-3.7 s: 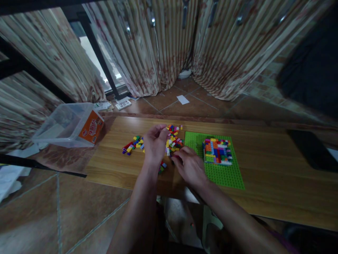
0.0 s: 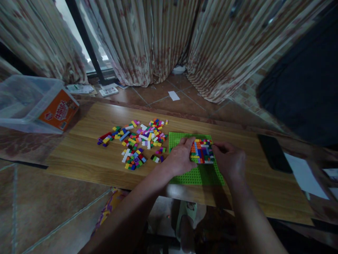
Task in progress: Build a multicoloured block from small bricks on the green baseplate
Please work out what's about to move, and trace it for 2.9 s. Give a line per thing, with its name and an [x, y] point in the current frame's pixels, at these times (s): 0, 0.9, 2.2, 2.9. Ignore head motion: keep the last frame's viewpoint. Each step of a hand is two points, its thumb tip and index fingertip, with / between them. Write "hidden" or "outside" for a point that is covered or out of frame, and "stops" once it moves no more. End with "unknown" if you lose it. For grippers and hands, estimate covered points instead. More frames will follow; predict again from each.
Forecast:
right hand: [214, 145]/[212, 146] [212, 145]/[213, 145] [216, 138]/[209, 145] [240, 136]/[233, 137]

